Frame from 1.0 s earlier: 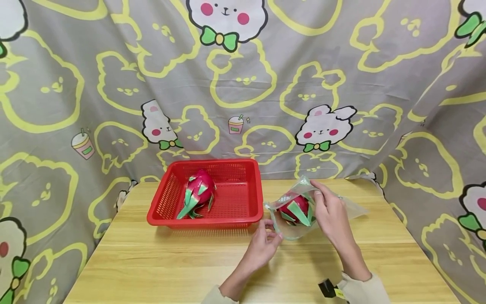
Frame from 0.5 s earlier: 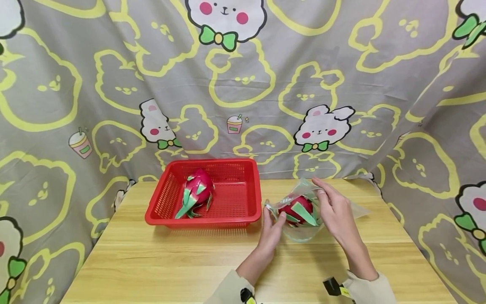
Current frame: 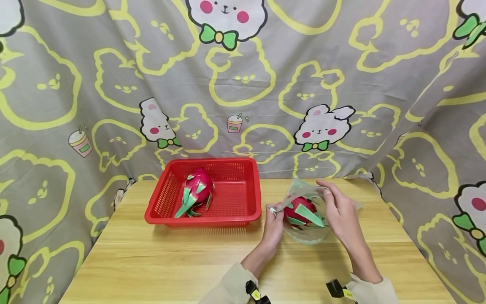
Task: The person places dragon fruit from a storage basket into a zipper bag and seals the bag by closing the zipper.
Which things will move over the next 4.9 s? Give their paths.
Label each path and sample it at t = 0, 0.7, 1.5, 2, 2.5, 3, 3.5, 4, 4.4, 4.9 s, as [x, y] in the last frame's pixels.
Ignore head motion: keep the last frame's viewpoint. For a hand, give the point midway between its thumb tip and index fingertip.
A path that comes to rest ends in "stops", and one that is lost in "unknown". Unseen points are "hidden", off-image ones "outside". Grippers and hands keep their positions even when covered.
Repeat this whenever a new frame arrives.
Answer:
clear zipper bag: [308, 212] [308, 210] [308, 208] [310, 201] [312, 195] [309, 188] [307, 187] [308, 189] [308, 182] [311, 188]
dragon fruit: [300, 212] [297, 214] [295, 210] [295, 205] [294, 205] [293, 208] [293, 209] [293, 209] [289, 213] [289, 213]
left hand: [283, 209] [281, 199] [280, 183] [283, 169] [288, 157] [287, 149] [285, 145] [286, 144] [280, 139] [289, 144]
right hand: [323, 185] [331, 181] [334, 176] [341, 164] [348, 157] [348, 147] [343, 148] [329, 200] [348, 194] [341, 173]

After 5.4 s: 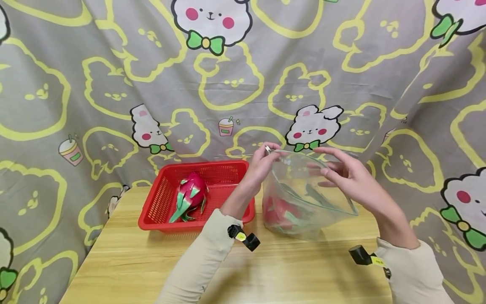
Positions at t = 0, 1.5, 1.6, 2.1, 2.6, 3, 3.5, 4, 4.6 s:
left hand: [283, 151] [281, 156] [282, 158] [282, 159] [280, 158] [269, 155] [240, 158] [206, 164] [190, 181]
right hand: [318, 162] [320, 159] [322, 155] stops

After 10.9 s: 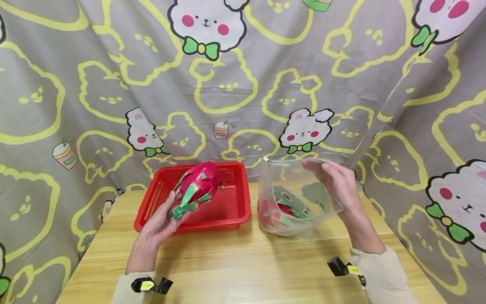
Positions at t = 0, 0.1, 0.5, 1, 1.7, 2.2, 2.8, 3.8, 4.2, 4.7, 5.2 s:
clear zipper bag: [297, 198] [297, 198] [296, 197] [295, 197] [294, 197] [292, 193] [303, 190] [309, 196] [310, 198] [312, 199] [311, 202]
dragon fruit: [276, 214] [276, 214] [276, 214] [276, 214] [276, 214] [276, 214] [284, 212] [291, 213] [293, 219] stops
dragon fruit: [199, 186] [199, 186] [202, 185] [196, 182] [195, 186] [202, 187] [211, 187] [236, 180] [243, 172] [254, 170] [265, 165]
left hand: [177, 193] [178, 192] [179, 190] [170, 191] [169, 194] [175, 191] [186, 190] [209, 179] [217, 169] [229, 169] [238, 163]

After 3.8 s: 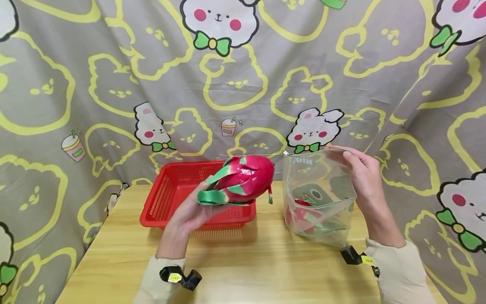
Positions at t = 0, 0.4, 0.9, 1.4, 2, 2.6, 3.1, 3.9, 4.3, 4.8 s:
dragon fruit: [245, 179] [252, 171] [263, 169] [276, 165] [289, 166] [301, 168] [307, 174] [312, 183] [311, 186] [309, 193]
left hand: [217, 177] [226, 167] [239, 168] [248, 162] [260, 158] [274, 158] [286, 166] [305, 174] [307, 182] [309, 189]
right hand: [339, 148] [340, 151] [341, 153] [339, 155] [340, 155] [339, 156] [338, 156] [337, 156] [336, 158] [332, 160]

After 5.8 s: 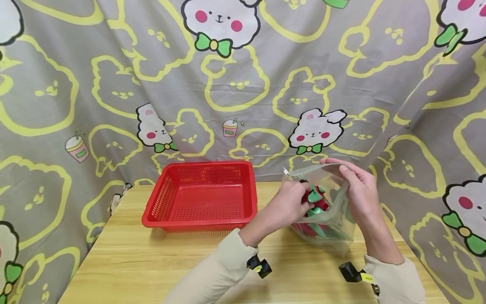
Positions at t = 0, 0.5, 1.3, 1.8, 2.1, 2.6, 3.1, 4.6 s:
clear zipper bag: [323, 209] [320, 208] [316, 206] [321, 206] [320, 205] [317, 200] [314, 196] [317, 194]
dragon fruit: [308, 228] [308, 228] [308, 228] [306, 226] [307, 227] [305, 226] [300, 223] [299, 218]
dragon fruit: [314, 201] [308, 199] [308, 199] [312, 202] [314, 203] [310, 203] [302, 201] [303, 200]
left hand: [314, 201] [292, 185] [292, 177] [292, 174] [287, 168] [283, 161] [275, 160] [289, 182]
right hand: [334, 162] [340, 161] [334, 158] [339, 163] [338, 169] [349, 190] [348, 197] [357, 183]

